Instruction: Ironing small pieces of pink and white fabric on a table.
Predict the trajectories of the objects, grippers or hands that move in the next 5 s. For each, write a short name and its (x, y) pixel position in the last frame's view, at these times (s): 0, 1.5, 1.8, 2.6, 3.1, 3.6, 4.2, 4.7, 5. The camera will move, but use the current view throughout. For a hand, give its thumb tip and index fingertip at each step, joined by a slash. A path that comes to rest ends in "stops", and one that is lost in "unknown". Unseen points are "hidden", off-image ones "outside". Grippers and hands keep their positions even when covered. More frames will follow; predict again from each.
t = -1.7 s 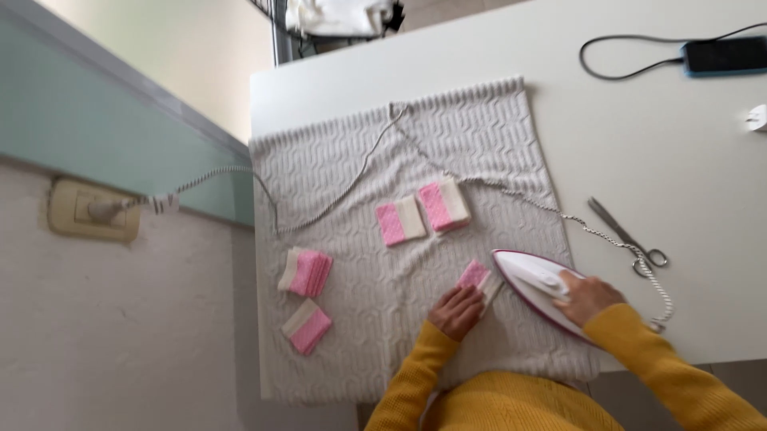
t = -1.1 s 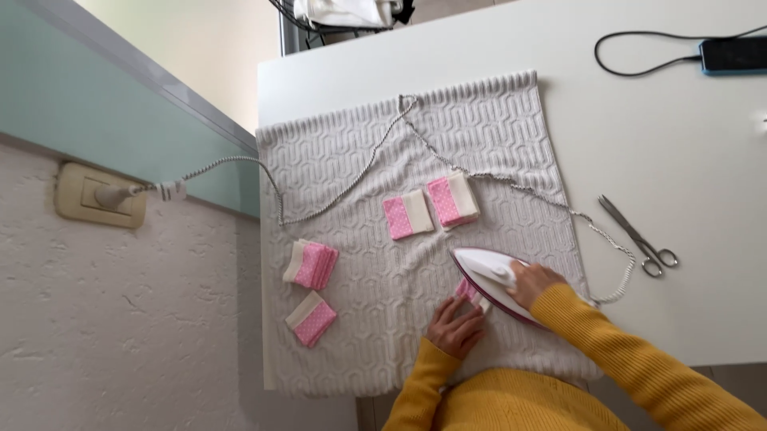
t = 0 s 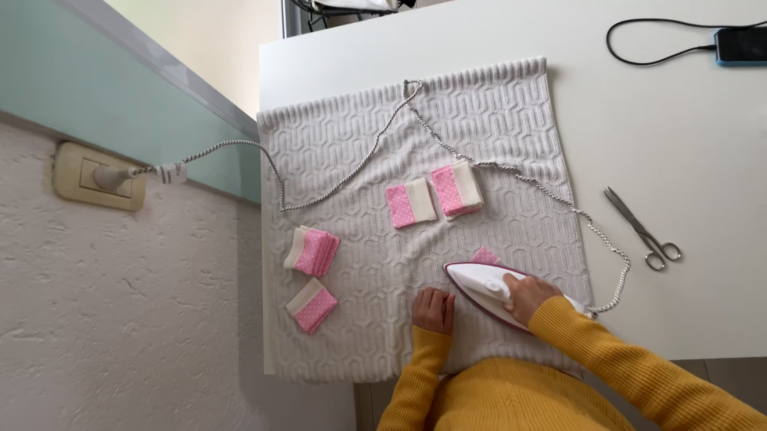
white and magenta iron: (499, 293) (553, 262) (550, 263) (551, 265) (558, 265) (553, 265) (547, 271) (504, 278) (499, 277)
pink and white fabric piece: (484, 260) (468, 261) (433, 225) (413, 203) (405, 209) stops
pink and white fabric piece: (312, 305) (312, 305) (312, 305) (312, 305) (312, 305) (312, 305) (495, 277) hidden hidden
left hand: (451, 294)/(446, 301) (451, 255)/(450, 257) (426, 220)/(422, 211) (402, 198)/(396, 187) (361, 277)/(356, 269) (332, 309)/(324, 300) (469, 269)/(473, 265) (455, 290)/(453, 278) (463, 292)/(454, 276)
right hand: (506, 306)/(512, 290) (557, 266)/(570, 252) (556, 268)/(569, 252) (558, 269)/(571, 256) (559, 267)/(573, 254) (556, 266)/(573, 257) (551, 276)/(571, 261) (505, 284)/(521, 273) (502, 287)/(517, 275)

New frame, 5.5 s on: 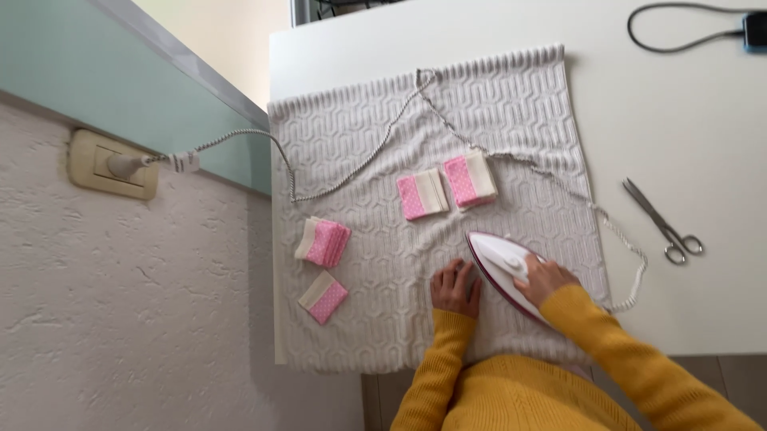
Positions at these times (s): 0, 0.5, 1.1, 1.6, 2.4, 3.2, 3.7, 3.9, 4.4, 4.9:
white and magenta iron: (514, 272) (522, 286) (531, 277) (536, 278) (522, 282) (516, 277) (539, 278) (533, 270) (528, 279) (577, 258)
pink and white fabric piece: hidden (504, 263) (504, 263) (504, 263) (504, 263) (504, 263) (504, 263) (504, 263) (504, 263) (533, 260)
left hand: (478, 281)/(469, 264) (477, 281)/(468, 264) (471, 283)/(479, 261) (468, 282)/(483, 261) (474, 281)/(473, 260) (478, 280)/(472, 258) (471, 284)/(485, 261) (471, 285)/(485, 261) (479, 269)/(473, 249) (496, 255)/(484, 254)
right hand: (520, 285)/(534, 264) (523, 293)/(537, 276) (534, 284)/(549, 269) (539, 276)/(553, 261) (524, 284)/(537, 274) (522, 283)/(538, 273) (540, 281)/(555, 270) (537, 277)/(554, 269) (532, 290)/(547, 275) (579, 261)/(597, 249)

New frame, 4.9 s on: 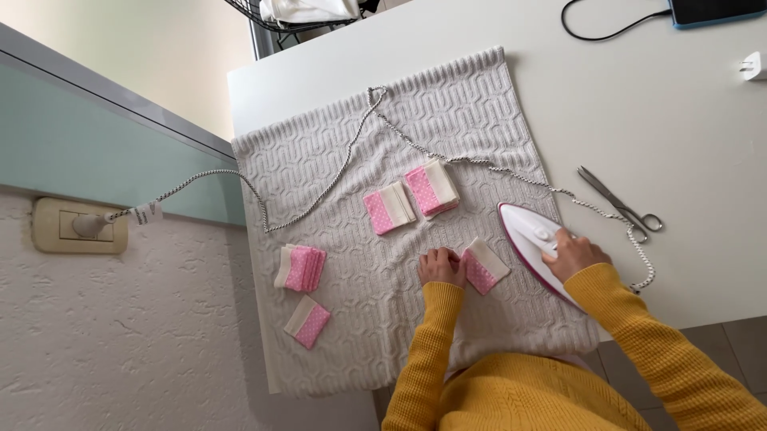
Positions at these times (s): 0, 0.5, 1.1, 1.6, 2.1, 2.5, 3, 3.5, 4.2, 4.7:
white and magenta iron: (542, 251) (541, 256) (543, 259) (493, 270) (487, 284) (476, 277) (482, 286) (495, 294) (488, 269) (475, 276)
pink and white fabric piece: (484, 266) (490, 265) (481, 262) (439, 290) (439, 290) (439, 290) (439, 290) (439, 290) (439, 290) (455, 284)
left hand: (466, 260)/(454, 260) (468, 261)/(456, 262) (472, 273)/(476, 269) (470, 320)/(469, 314) (455, 319)/(454, 310) (463, 321)/(455, 314) (457, 319)/(453, 314) (447, 325)/(454, 314) (457, 306)/(444, 283) (431, 297)/(432, 291)
right hand: (544, 255)/(559, 240) (548, 256)/(565, 242) (547, 261)/(564, 244) (500, 281)/(508, 262) (492, 294)/(493, 270) (487, 292)/(492, 270) (492, 300)/(496, 278) (499, 302)/(505, 284) (496, 279)/(502, 256) (479, 281)/(484, 260)

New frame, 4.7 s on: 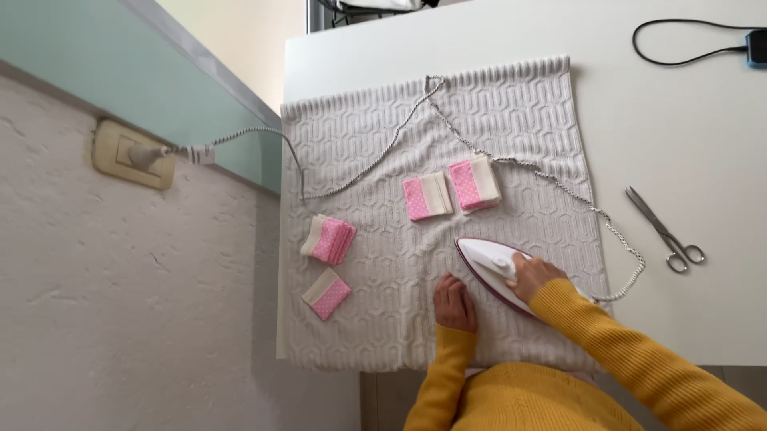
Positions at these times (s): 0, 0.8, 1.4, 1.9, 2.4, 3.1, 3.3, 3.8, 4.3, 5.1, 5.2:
white and magenta iron: (503, 273) (553, 250) (558, 248) (559, 246) (568, 248) (566, 258) (572, 257) (508, 263) (510, 274) (511, 279) (503, 271)
pink and white fabric piece: (498, 267) (502, 271) (462, 233) (426, 192) stops
pink and white fabric piece: (326, 293) (326, 293) (326, 293) (326, 293) (329, 294) (446, 268) (505, 263) hidden hidden (474, 239) (474, 239)
left hand: (459, 284)/(460, 278) (473, 267)/(463, 264) (443, 227)/(445, 223) (403, 181)/(407, 179) (363, 267)/(356, 264) (438, 260)/(428, 252) (493, 264)/(479, 254) (475, 286)/(471, 272) (470, 286)/(468, 272) (470, 287)/(468, 283) (470, 285)/(468, 282)
right hand: (507, 278)/(515, 258) (558, 251)/(570, 238) (560, 248)/(575, 235) (563, 250)/(577, 237) (570, 247)/(588, 233) (570, 258)/(589, 246) (578, 263)/(598, 252) (514, 276)/(527, 260) (515, 284)/(526, 265) (515, 287)/(526, 271) (512, 285)/(524, 265)

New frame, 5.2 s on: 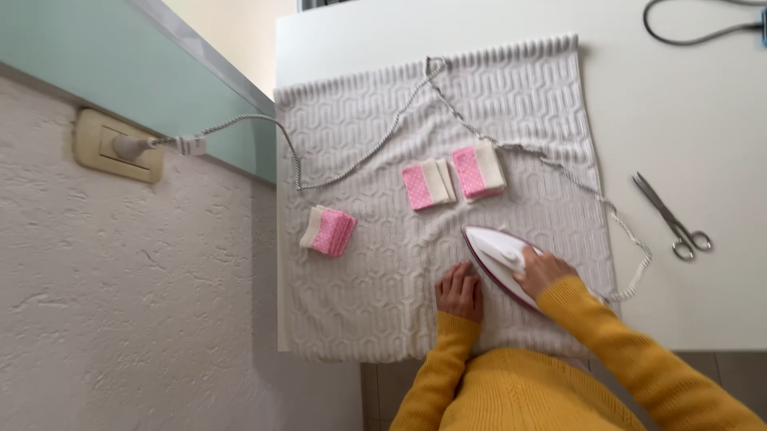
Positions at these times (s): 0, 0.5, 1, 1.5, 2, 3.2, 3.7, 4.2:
white and magenta iron: (509, 265) (518, 276) (520, 276) (523, 253) (532, 263) (541, 256) (587, 259) (587, 258)
pink and white fabric piece: (498, 245) (498, 245) (498, 245) (498, 245) (498, 245) (498, 245) (575, 239) (630, 221)
left hand: (477, 280)/(475, 276) (475, 280)/(473, 277) (475, 281)/(473, 277) (495, 280)/(480, 248) (493, 281)/(471, 248) (483, 245)/(476, 235) (497, 246)/(484, 240) (516, 266)/(517, 259)
right hand: (519, 279)/(531, 258) (523, 283)/(534, 262) (525, 280)/(535, 257) (534, 262)/(547, 250) (537, 266)/(549, 248) (547, 261)/(560, 249) (594, 263)/(610, 249) (594, 263)/(611, 252)

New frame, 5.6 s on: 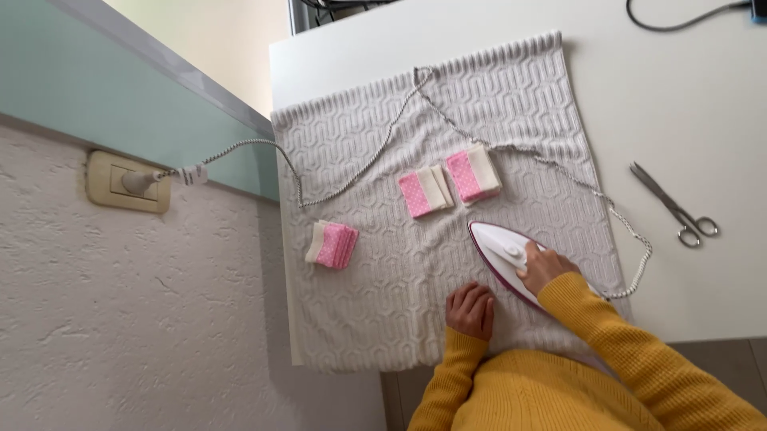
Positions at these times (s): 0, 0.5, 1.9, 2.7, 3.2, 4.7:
white and magenta iron: (513, 262) (518, 273) (564, 248) (567, 247) (578, 248) (574, 246)
pink and white fabric piece: hidden hidden (508, 264) (483, 242) (430, 194) (420, 199)
pink and white fabric piece: (331, 244) (331, 244) (331, 244) (331, 244) (331, 244) (465, 243)
left hand: (489, 298)/(488, 293) (487, 298)/(488, 293) (483, 252)/(474, 250) (466, 235)/(469, 231) (412, 180)/(413, 180) (450, 251)/(447, 244)
right hand: (524, 274)/(536, 255) (527, 283)/(536, 268) (568, 251)/(581, 237) (571, 244)/(587, 229) (578, 248)/(594, 235) (575, 248)/(596, 234)

